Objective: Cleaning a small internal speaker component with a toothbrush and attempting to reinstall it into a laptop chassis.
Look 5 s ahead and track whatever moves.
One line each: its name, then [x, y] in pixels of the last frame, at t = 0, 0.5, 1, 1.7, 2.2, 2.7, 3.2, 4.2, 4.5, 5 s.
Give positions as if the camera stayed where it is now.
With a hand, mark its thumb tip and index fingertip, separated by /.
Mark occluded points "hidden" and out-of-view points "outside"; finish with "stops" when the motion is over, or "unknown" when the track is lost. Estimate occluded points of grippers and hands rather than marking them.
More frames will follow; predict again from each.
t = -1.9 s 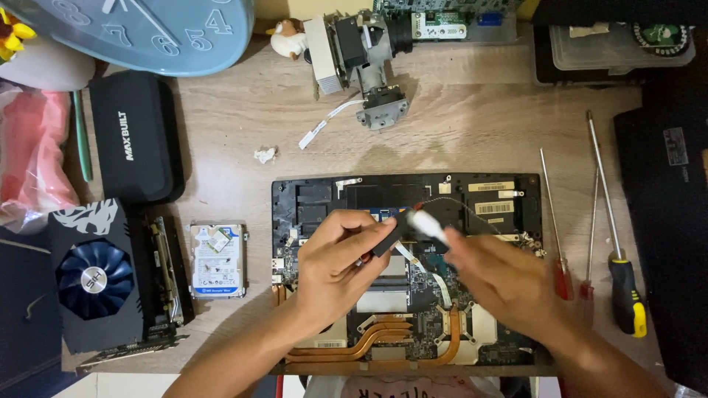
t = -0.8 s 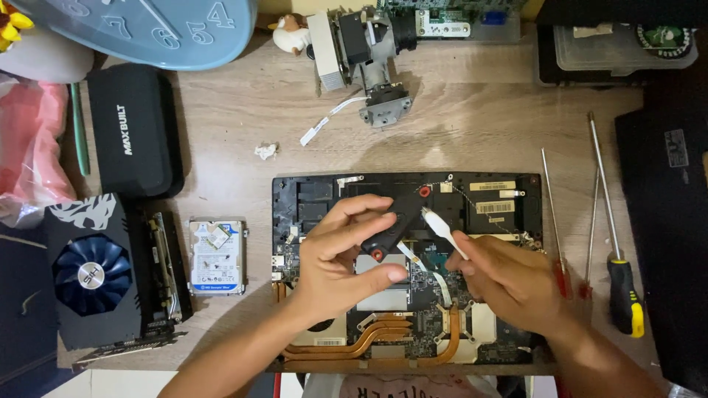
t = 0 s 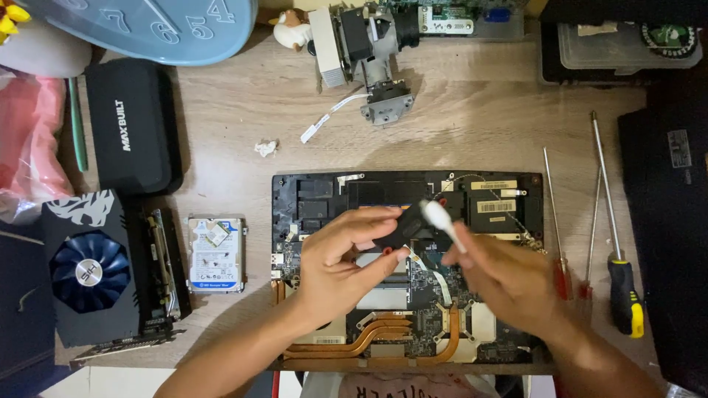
white and pink toothbrush: [454, 235] [463, 234] [434, 248] [471, 239] [458, 244] [458, 246] [442, 254] [443, 263] [445, 251] [430, 258]
black laptop speaker with red grommets: [407, 226] [403, 221] [399, 221] [392, 232] [394, 246] [398, 246] [368, 221] [391, 250] [386, 227] [400, 236]
left hand: [403, 257]/[391, 226] [389, 241]/[390, 223] [385, 245]/[381, 237] [380, 245]/[365, 239] [399, 263]/[384, 247] [393, 262]/[384, 247] [373, 234]/[355, 222] [398, 256]/[403, 233] [385, 239]/[396, 204] [391, 250]/[406, 208]
right hand: [464, 260]/[466, 231] [473, 261]/[470, 223] [454, 278]/[453, 249] [483, 266]/[480, 227] [469, 270]/[468, 234] [469, 273]/[468, 236] [456, 278]/[451, 243] [455, 288]/[453, 253] [459, 278]/[458, 243] [454, 285]/[447, 257]

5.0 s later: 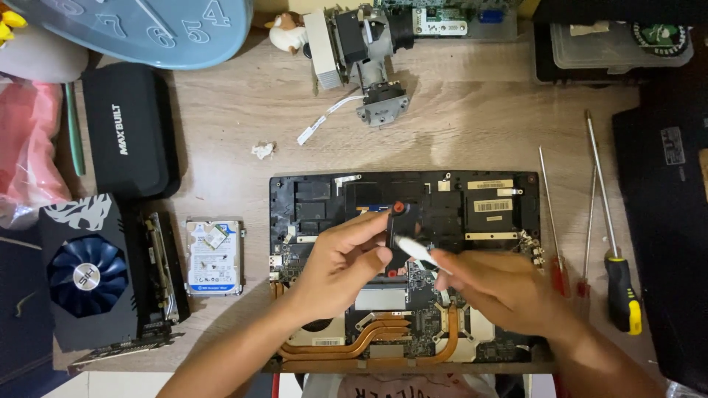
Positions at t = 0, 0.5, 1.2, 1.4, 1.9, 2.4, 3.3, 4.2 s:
white and pink toothbrush: [428, 258] [429, 262] [450, 247] [429, 265] [553, 266] [593, 184] stops
black laptop speaker with red grommets: [398, 235] [400, 238] [408, 235] [408, 229] [377, 207] [299, 164] [197, 201] [198, 200]
left hand: [389, 250]/[404, 207] [392, 253]/[408, 214] [400, 268]/[406, 215] [403, 264]/[403, 211] [382, 239]/[370, 181] [319, 204]/[268, 136] [213, 221]/[183, 189] [226, 214]/[182, 182]
right hand: [452, 284]/[445, 256] [456, 281]/[448, 259] [467, 272]/[457, 239] [456, 289]/[445, 258] [579, 261]/[529, 249] [595, 209]/[586, 166] [535, 251]/[531, 233] [527, 213]/[547, 178]

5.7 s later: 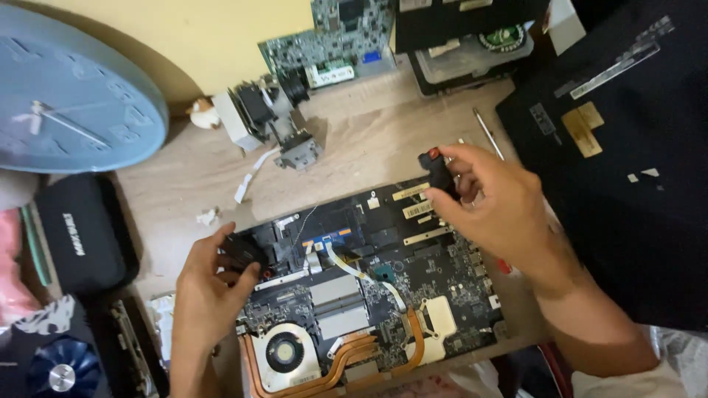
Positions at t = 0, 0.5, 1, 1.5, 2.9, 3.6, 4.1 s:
white and pink toothbrush: [469, 171] [469, 171] [469, 171] [468, 182] [395, 223] [400, 195] [427, 258]
black laptop speaker with red grommets: [440, 177] [449, 164] [402, 220] [354, 222] [366, 240] [319, 208] [273, 243]
left hand: [253, 267]/[232, 225] [247, 271]/[231, 237] [400, 280]/[386, 215] [352, 242]/[352, 205] [358, 261]/[353, 210] [322, 234]/[315, 188] [281, 274]/[270, 231]
right hand: [430, 192]/[438, 153] [441, 181]/[455, 141] [393, 236]/[401, 197] [465, 189]/[466, 163] [420, 224]/[404, 219] [421, 199]/[407, 191] [448, 267]/[429, 256]

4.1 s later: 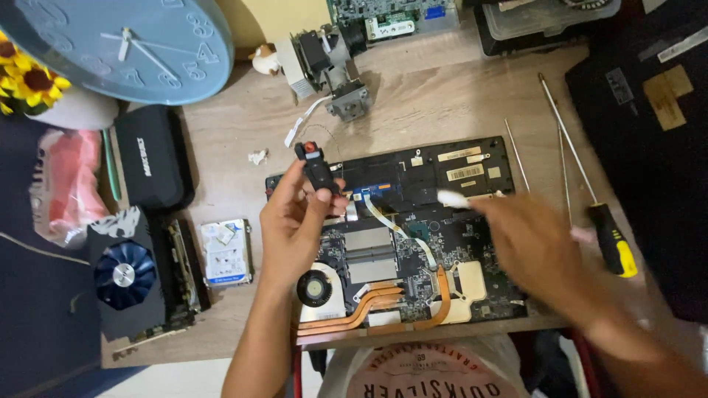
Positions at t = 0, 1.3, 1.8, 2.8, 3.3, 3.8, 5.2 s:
white and pink toothbrush: [469, 203] [410, 178] [407, 202] [403, 211] [420, 192] [432, 189] [430, 214]
black laptop speaker with red grommets: [319, 172] [367, 181] [382, 201] [377, 199] [373, 198] [373, 202] [369, 218]
left hand: [325, 192]/[318, 155] [367, 211]/[362, 165] [378, 229]/[375, 183] [373, 228]/[368, 184] [373, 224]/[371, 182] [379, 231]/[369, 185] [366, 246]/[387, 201]
right hand: [489, 219]/[470, 205] [431, 181]/[413, 171] [438, 207]/[411, 196] [445, 214]/[410, 208] [454, 205]/[430, 193] [444, 197]/[429, 179] [446, 221]/[433, 200]

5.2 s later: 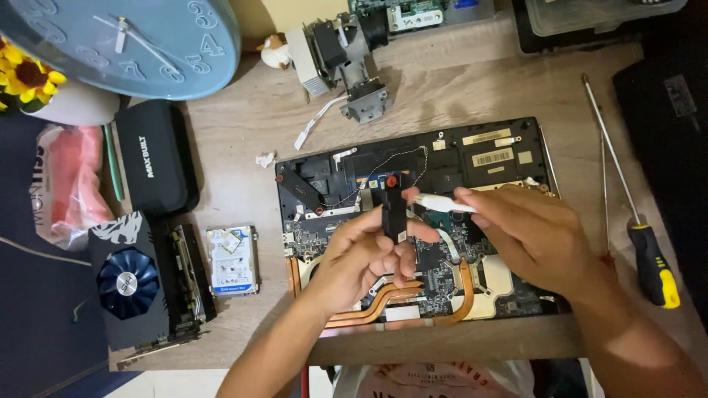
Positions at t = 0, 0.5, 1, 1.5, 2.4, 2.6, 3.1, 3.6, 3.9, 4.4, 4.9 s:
white and pink toothbrush: [459, 207] [439, 208] [434, 216] [422, 237] [577, 104] stops
black laptop speaker with red grommets: [394, 211] [399, 220] [398, 224] [394, 214] [445, 238] [513, 182] [546, 156] [546, 154] [539, 152] [533, 155] [532, 153]
left hand: [392, 242]/[412, 193] [386, 247]/[415, 253] [387, 242]/[419, 239] [377, 233]/[395, 251] [435, 274]/[432, 238] [437, 269]/[437, 244] [442, 250]/[449, 247] [455, 245]/[463, 234] stops
right hand: [477, 214]/[466, 192] [468, 216]/[457, 204] [464, 228]/[451, 210] [458, 228]/[431, 235] [463, 235]/[455, 206] [524, 174]/[520, 142] [560, 143]/[548, 113] [552, 141]/[541, 114] [543, 137]/[537, 110] [535, 140]/[527, 114] [532, 142]/[525, 112]

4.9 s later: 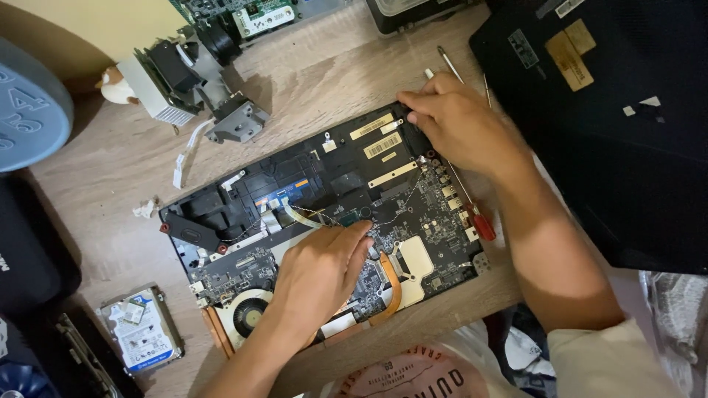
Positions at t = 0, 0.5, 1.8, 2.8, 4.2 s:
right hand: [412, 119]/[398, 92] [409, 127]/[404, 86] [407, 125]/[406, 94] [409, 131]/[411, 101] [418, 120]/[408, 102]

